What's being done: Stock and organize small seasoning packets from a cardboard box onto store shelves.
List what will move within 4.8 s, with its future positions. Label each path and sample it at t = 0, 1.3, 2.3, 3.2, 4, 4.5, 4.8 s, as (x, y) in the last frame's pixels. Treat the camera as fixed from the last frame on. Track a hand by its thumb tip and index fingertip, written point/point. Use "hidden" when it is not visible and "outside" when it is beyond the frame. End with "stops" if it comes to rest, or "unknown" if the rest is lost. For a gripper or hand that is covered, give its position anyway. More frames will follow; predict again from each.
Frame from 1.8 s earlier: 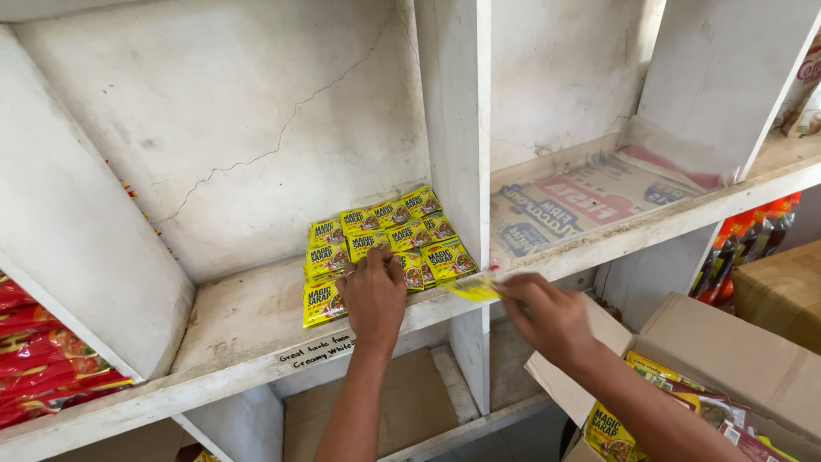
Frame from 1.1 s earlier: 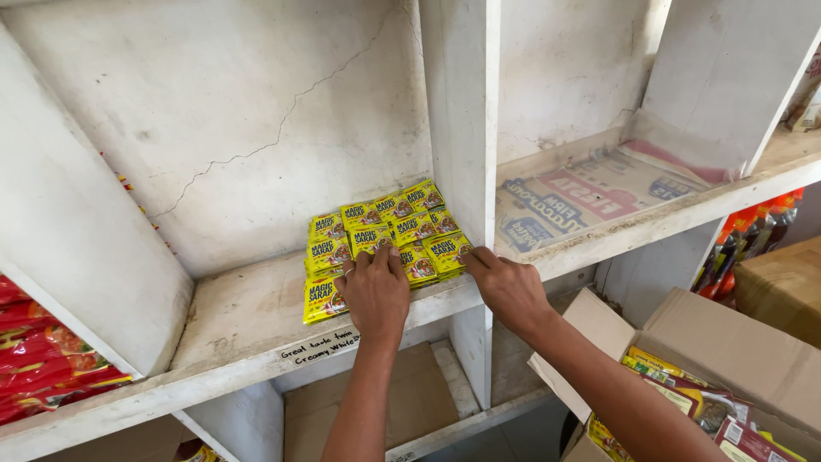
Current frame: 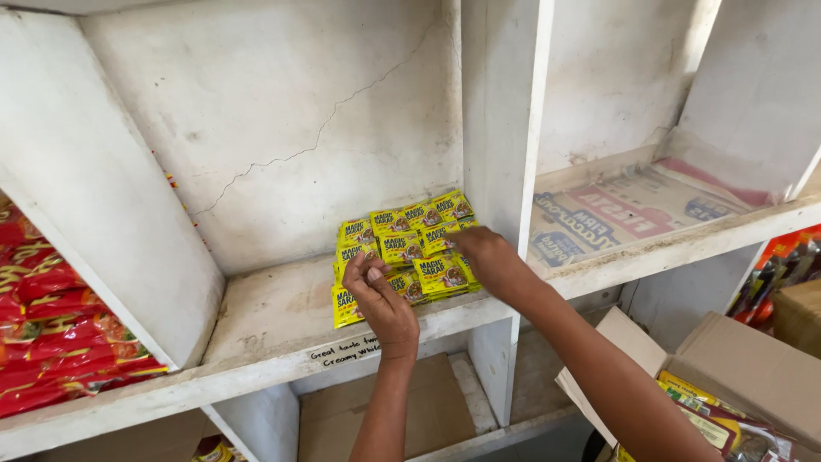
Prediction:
left hand: (374, 271)/(364, 253) (372, 272)/(366, 254) (373, 270)/(374, 244) (345, 320)/(340, 299) (662, 443)/(662, 420) (622, 426)/(624, 407) (629, 431)/(644, 426)
right hand: (460, 260)/(448, 245) (460, 239)/(447, 231) (463, 255)/(446, 242) (655, 455)/(639, 439) outside outside outside

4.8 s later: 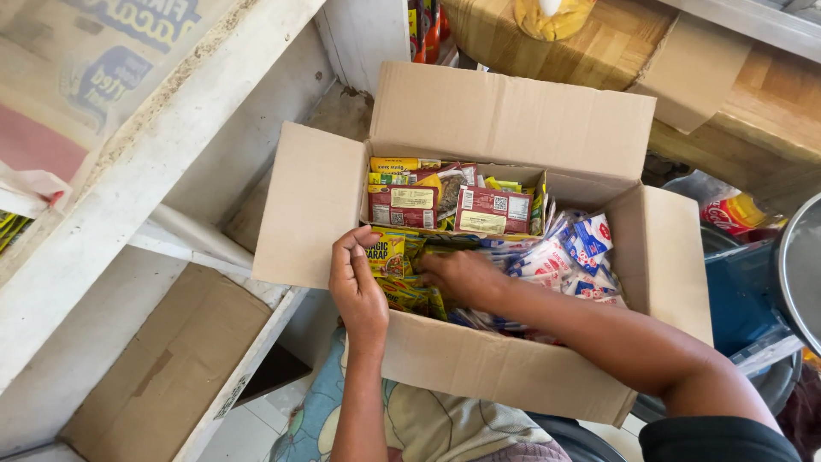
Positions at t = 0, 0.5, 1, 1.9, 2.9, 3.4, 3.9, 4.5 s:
yellow Magic Sarap packet: (387, 253) (387, 253) (387, 253) (399, 244) (411, 252) outside outside outside
yellow Magic Sarap packet: hidden hidden hidden (434, 236) (475, 219) (455, 173) (277, 245) outside
left hand: (356, 248)/(367, 231) (358, 248)/(369, 232) (359, 249)/(371, 235) (417, 254)/(402, 233) (411, 269)/(381, 228) outside outside outside
right hand: (426, 281)/(429, 271) (412, 297)/(412, 287) (417, 297)/(419, 286) (433, 235)/(426, 225) (488, 215)/(473, 178) (467, 185)/(450, 167) (318, 240)/(292, 230) outside

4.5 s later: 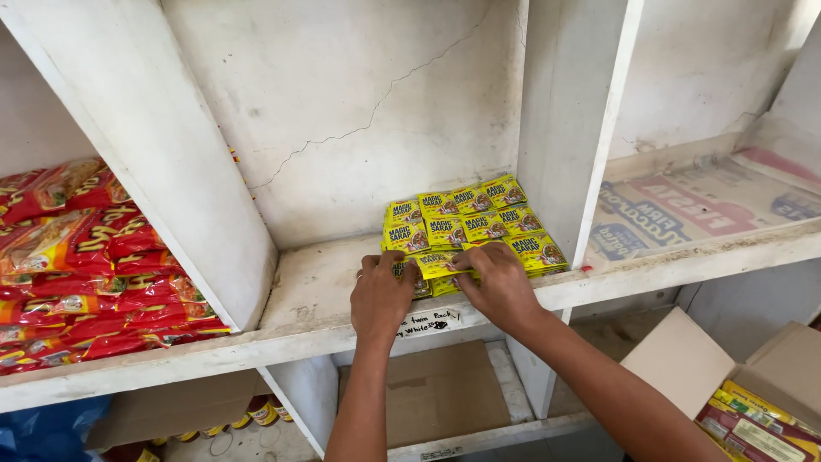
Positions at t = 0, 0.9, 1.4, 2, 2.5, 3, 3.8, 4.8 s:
left hand: (412, 264)/(399, 257) (391, 256)/(385, 248) (396, 263)/(387, 252) (396, 261)/(386, 252) (381, 247)/(371, 239) (387, 249)/(382, 246) (382, 254)/(379, 251) (401, 265)/(388, 256)
right hand: (461, 274)/(463, 265) (482, 259)/(477, 252) (433, 290)/(423, 273) (460, 270)/(457, 256) (477, 230)/(475, 222) (453, 235)/(441, 226) (440, 257)/(437, 243) (442, 293)/(442, 269)

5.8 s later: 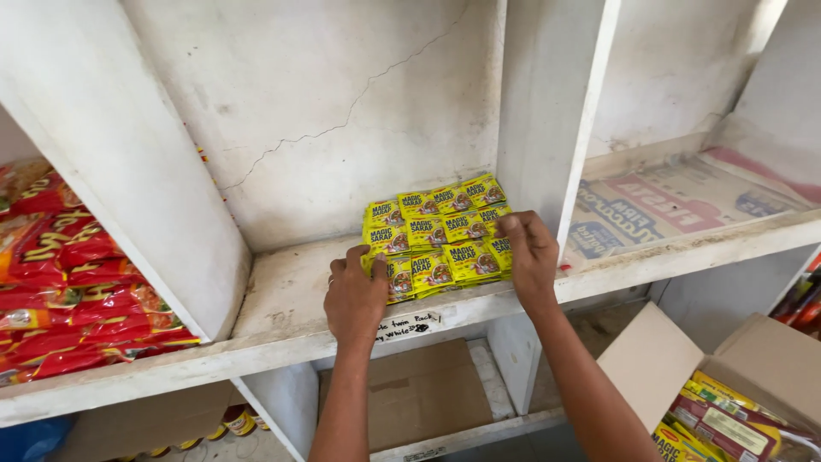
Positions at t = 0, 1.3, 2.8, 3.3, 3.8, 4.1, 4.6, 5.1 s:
left hand: (381, 260)/(364, 250) (390, 258)/(385, 245) (378, 252)/(365, 243) unknown
right hand: (498, 226)/(495, 230) (423, 237)/(414, 225) outside outside/(630, 457) outside outside outside (733, 454)/(728, 445)

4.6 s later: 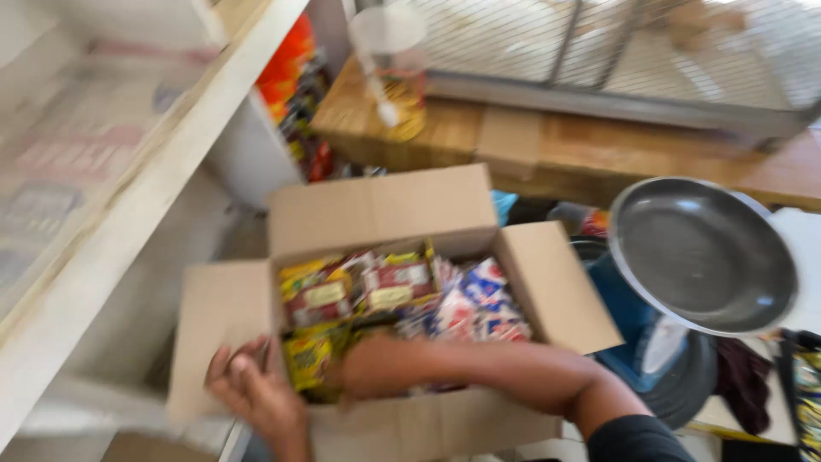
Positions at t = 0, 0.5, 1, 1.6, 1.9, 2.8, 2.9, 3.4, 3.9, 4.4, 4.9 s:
small bunch of yellow Magic Sarap packets: (309, 359) (309, 359) (309, 359) (302, 342) (290, 346) (308, 343) (260, 357) (268, 353) (257, 362) (245, 373) (252, 371)
large fanned bunch of yellow Magic Sarap packets: hidden hidden hidden hidden hidden hidden (304, 367) (315, 379) (319, 380) (313, 335) (348, 249)
left hand: (237, 364)/(224, 354) (216, 382)/(210, 359) (234, 372)/(235, 352) (303, 348)/(301, 343) (282, 352)/(273, 344) (289, 353)/(289, 341) (254, 368)/(257, 357) (245, 379)/(242, 365) (236, 388)/(238, 373) (225, 404)/(224, 389) (232, 401)/(227, 385)
right hand: (347, 401)/(332, 385) (341, 328)/(336, 323) (363, 348)/(368, 339) (339, 330)/(345, 315) (373, 375)/(378, 371) (340, 322)/(339, 317) (343, 340)/(345, 338) (332, 389)/(339, 355) (322, 393)/(320, 354) (325, 348)/(326, 321) (360, 251)/(357, 231)

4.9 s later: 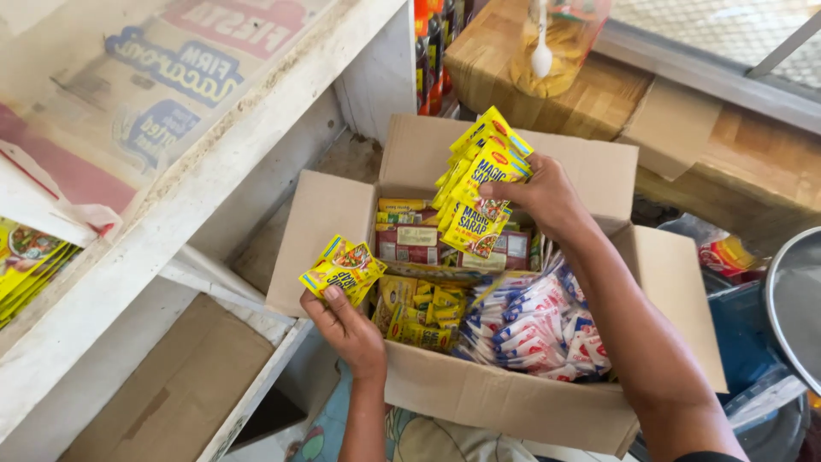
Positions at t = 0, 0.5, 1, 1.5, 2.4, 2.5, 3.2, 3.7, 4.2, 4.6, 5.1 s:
large fanned bunch of yellow Magic Sarap packets: (482, 182) (451, 213) (429, 228) (422, 222) (435, 223) (427, 224) (433, 222) (431, 218) (423, 208) stops
yellow Magic Sarap packet: hidden (459, 334) (459, 334) (459, 334) (459, 334) (459, 334) (483, 222) (486, 215) (491, 188) stops
yellow Magic Sarap packet: hidden hidden hidden hidden hidden hidden (424, 331) (424, 331) (415, 318) (431, 234) (452, 205)
left hand: (328, 291)/(324, 276) (330, 291)/(328, 277) (329, 290)/(328, 277) (329, 289)/(326, 277) (327, 290)/(323, 278) (325, 293)/(320, 280) (323, 293)/(319, 280) (318, 301)/(312, 287) (323, 301)/(311, 289) (327, 298)/(321, 288) (330, 298)/(324, 287)
right hand: (484, 190)/(484, 169) (450, 219)/(433, 187) (441, 228)/(407, 178) (464, 243)/(461, 234) (499, 226)/(498, 222) (481, 252)/(479, 250) (493, 226)/(484, 205) (487, 223)/(477, 205) (445, 333)/(433, 321) (465, 246)/(461, 239) (464, 237)/(458, 224)

